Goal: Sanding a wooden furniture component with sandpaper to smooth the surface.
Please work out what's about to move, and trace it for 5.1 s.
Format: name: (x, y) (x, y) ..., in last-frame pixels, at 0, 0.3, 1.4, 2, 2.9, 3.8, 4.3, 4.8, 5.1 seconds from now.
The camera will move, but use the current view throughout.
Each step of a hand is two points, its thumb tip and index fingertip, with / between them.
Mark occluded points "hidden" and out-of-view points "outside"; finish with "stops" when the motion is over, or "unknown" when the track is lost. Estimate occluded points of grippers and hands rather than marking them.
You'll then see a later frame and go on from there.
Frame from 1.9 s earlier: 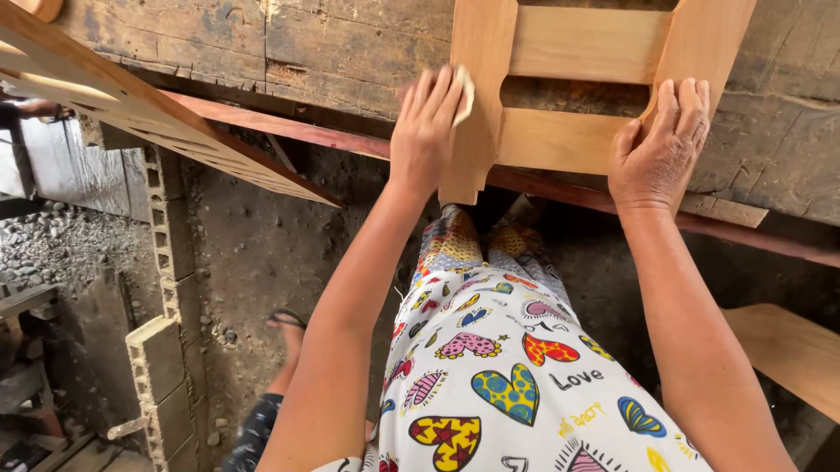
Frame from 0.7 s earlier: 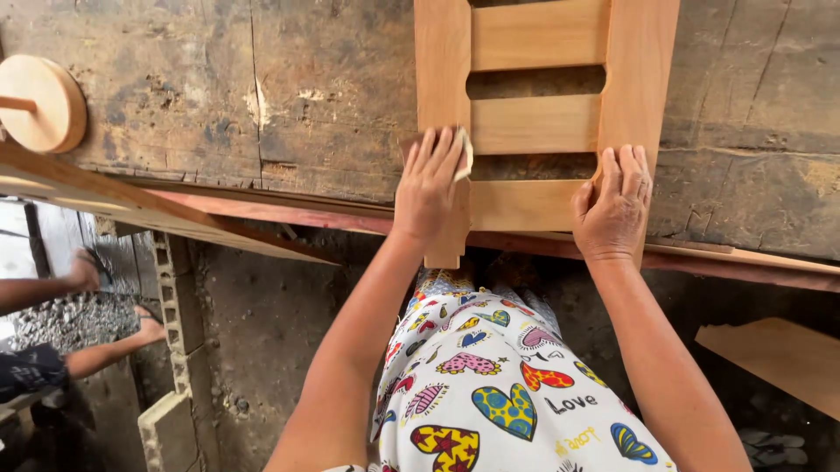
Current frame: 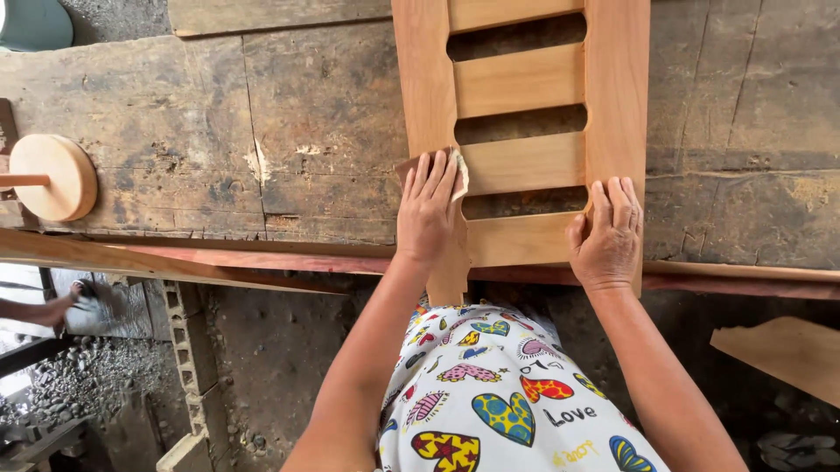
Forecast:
maroon sandpaper piece: (437, 173) (424, 33) hidden (433, 69) (432, 141) (436, 174) (458, 288) (452, 251) (553, 175)
slatted wooden panel: (521, 121) (522, 125) (521, 126) (522, 121) (523, 123) (523, 126) (518, 126) (503, 147) (494, 146)
left hand: (460, 191)/(456, 156) (439, 50)/(443, 16) unknown
right hand: (583, 220)/(598, 187) (586, 219)/(599, 188) (586, 219)/(599, 189) (584, 219)/(598, 186) (583, 219)/(599, 186) (587, 219)/(601, 186) (581, 219)/(593, 189) (479, 244)/(478, 224) (562, 192)/(566, 185)

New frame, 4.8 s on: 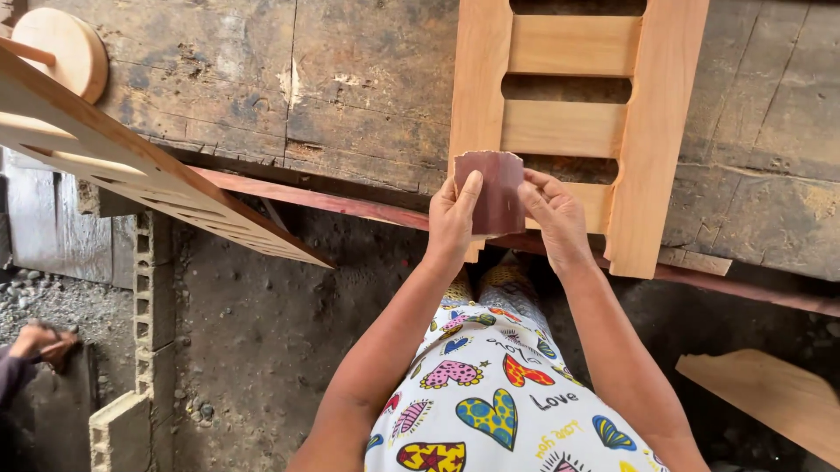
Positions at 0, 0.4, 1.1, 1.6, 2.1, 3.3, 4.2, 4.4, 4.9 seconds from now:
maroon sandpaper piece: (490, 193) (603, 133) (522, 110) (556, 116) (624, 108) (584, 111) (520, 201) (537, 195) (544, 212)
left hand: (476, 174)/(483, 177) (476, 197)/(468, 171) (491, 217)/(489, 185) (489, 217)/(488, 184) (488, 218)/(488, 185) (490, 218)/(490, 187) (494, 225)/(489, 185) (494, 225)/(488, 186) (507, 207)/(484, 158)
right hand: (520, 187)/(520, 169) (608, 152)/(615, 144) (500, 141)/(509, 105) (546, 139)/(564, 109) (599, 148)/(606, 113) (588, 135)/(584, 109) (500, 233)/(511, 211) (537, 227)/(545, 207) (554, 225)/(552, 206)

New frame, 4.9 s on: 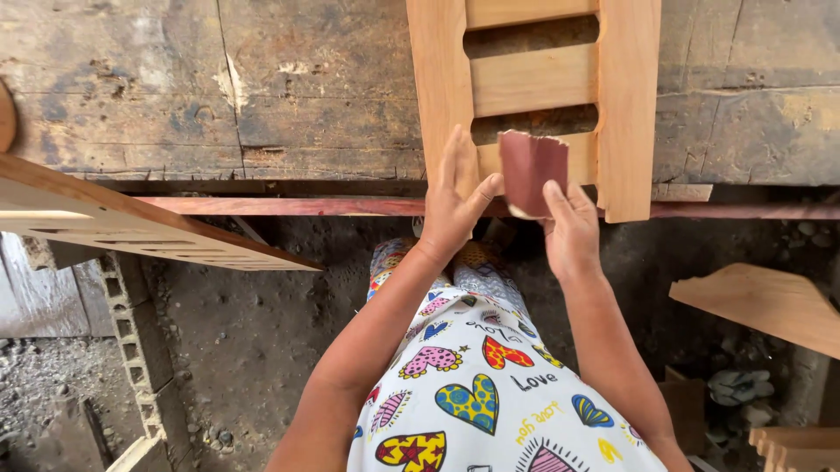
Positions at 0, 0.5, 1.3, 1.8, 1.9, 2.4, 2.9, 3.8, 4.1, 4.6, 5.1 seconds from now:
maroon sandpaper piece: (533, 173) (449, 112) outside outside outside outside (563, 94) (533, 183) (555, 182) (566, 167) (506, 189)
slatted wooden panel: (532, 39) (532, 39) (542, 28) (545, 29) (542, 29) (542, 32) (531, 41) (531, 43) (533, 44) (537, 50) (545, 41)
left hand: (497, 176)/(462, 129) (470, 109)/(472, 91) outside outside (507, 4)/outside (519, 7)/outside (561, 107)/(582, 77) (542, 196)/(558, 171) (553, 201)/(575, 178) (566, 187)/(585, 167) (505, 206)/(531, 194)
right hand: (547, 184)/(540, 165) (595, 151)/(589, 140) (628, 100)/(639, 70) (629, 101)/(638, 73) (626, 101)/(635, 72) (628, 101)/(636, 73) (619, 105)/(630, 75) (625, 102)/(629, 76) (629, 101)/(631, 75) (636, 99)/(633, 75) (631, 123)/(652, 83)

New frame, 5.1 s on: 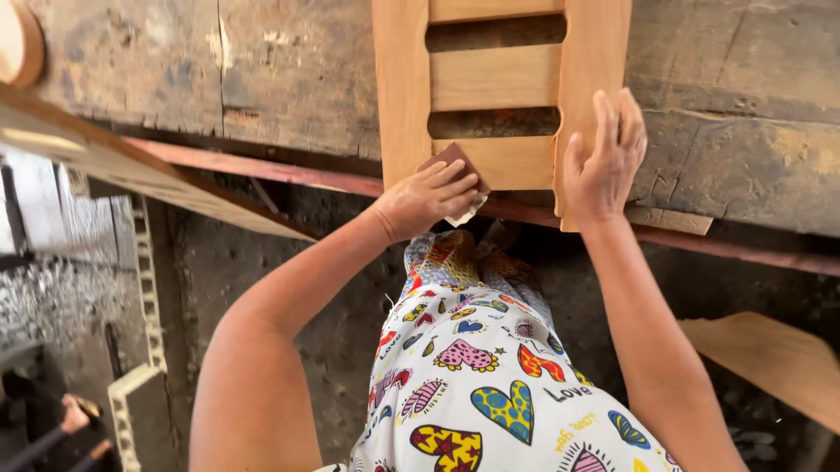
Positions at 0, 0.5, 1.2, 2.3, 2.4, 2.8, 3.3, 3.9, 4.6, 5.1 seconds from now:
maroon sandpaper piece: (455, 182) (452, 159) (447, 154) (505, 154) (549, 150) (485, 165) (560, 144) (577, 141) (577, 150) (483, 100)
slatted wooden panel: (497, 35) (491, 33) (493, 29) (517, 26) (516, 27) (519, 25) (522, 22) (521, 24) (520, 24) (525, 20)
left hand: (453, 199)/(479, 191) (438, 183)/(471, 177) (430, 177)/(467, 175) (484, 185)/(523, 174) (528, 179)/(567, 169) (463, 184)/(511, 181) (533, 174)/(576, 165) (551, 170)/(594, 160) (553, 172)/(596, 168) (467, 124)/(507, 117)
right hand: (581, 132)/(599, 92) (551, 216)/(581, 184) (550, 219)/(582, 184) (609, 188)/(644, 156) (613, 183)/(647, 155) (622, 180)/(647, 152) (614, 184)/(647, 153) stops

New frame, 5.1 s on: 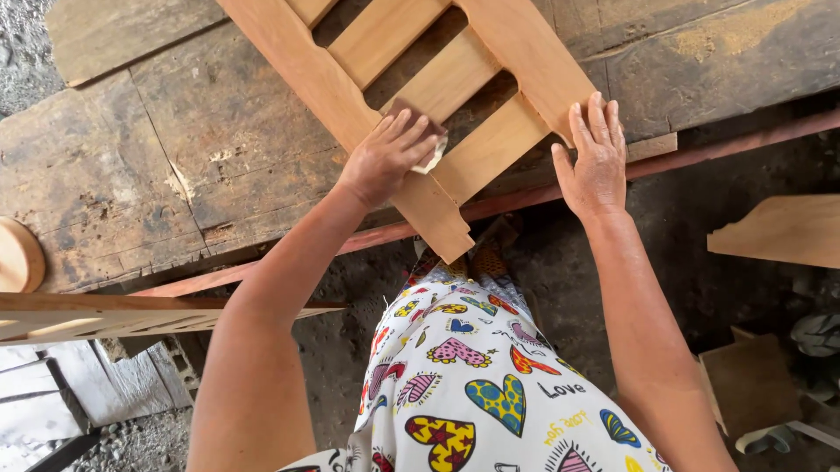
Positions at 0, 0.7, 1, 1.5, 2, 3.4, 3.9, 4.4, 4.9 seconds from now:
maroon sandpaper piece: (413, 135) (399, 134) (449, 83) (385, 131) (460, 71) (350, 71) (402, 45) (394, 205) (423, 194)
slatted wooden panel: (415, 59) (416, 59) (415, 59) (416, 58) (416, 60) (414, 63) (419, 59) (390, 71) (369, 81)
left hand: (411, 160)/(439, 140) (389, 152)/(419, 140) (425, 106)/(469, 88) (382, 164)/(406, 139) (441, 98)/(475, 79) (347, 90)/(374, 72) (413, 65)/(419, 36) (400, 224)/(409, 194) (430, 214)/(436, 188)
right hand: (554, 154)/(573, 112) (557, 149)/(573, 109) (554, 150)/(573, 108) (551, 155)/(573, 110) (549, 149)/(575, 106) (552, 157)/(570, 110) (553, 150)/(576, 102) (511, 183)/(543, 136) (470, 222)/(498, 178)

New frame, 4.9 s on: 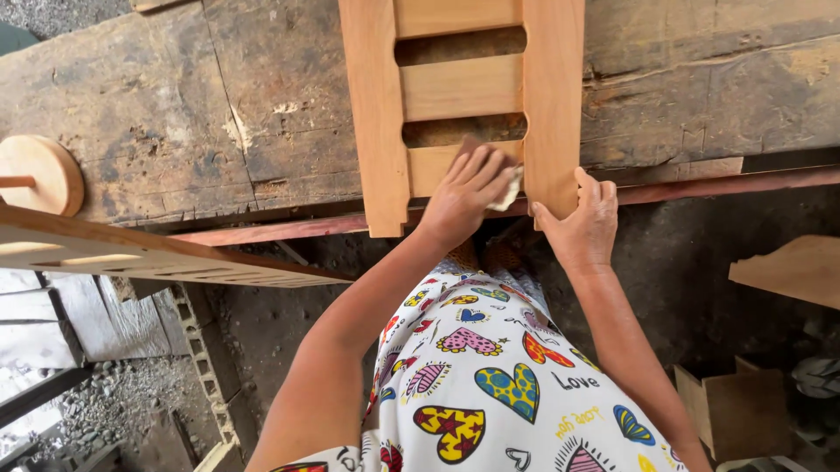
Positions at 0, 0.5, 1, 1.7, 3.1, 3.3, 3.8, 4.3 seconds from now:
maroon sandpaper piece: (491, 176) (436, 187) (435, 175) (420, 172) (558, 140) (492, 166) (550, 137) (573, 137)
slatted wooden panel: (461, 47) (460, 51) (461, 55) (463, 55) (503, 40) stops
left hand: (492, 198)/(508, 171) (438, 207)/(460, 198) (434, 198)/(458, 189) (412, 194)/(444, 189) (550, 167)/(578, 158) (483, 184)/(519, 180) (533, 174)/(571, 159) (562, 173)/(591, 156)
right hand: (535, 212)/(578, 171) (531, 217)/(575, 173) (528, 225)/(579, 172) (531, 225)/(579, 172) (634, 177)/(678, 119) (635, 176)/(676, 119) (635, 184)/(671, 125) (634, 183)/(669, 123)

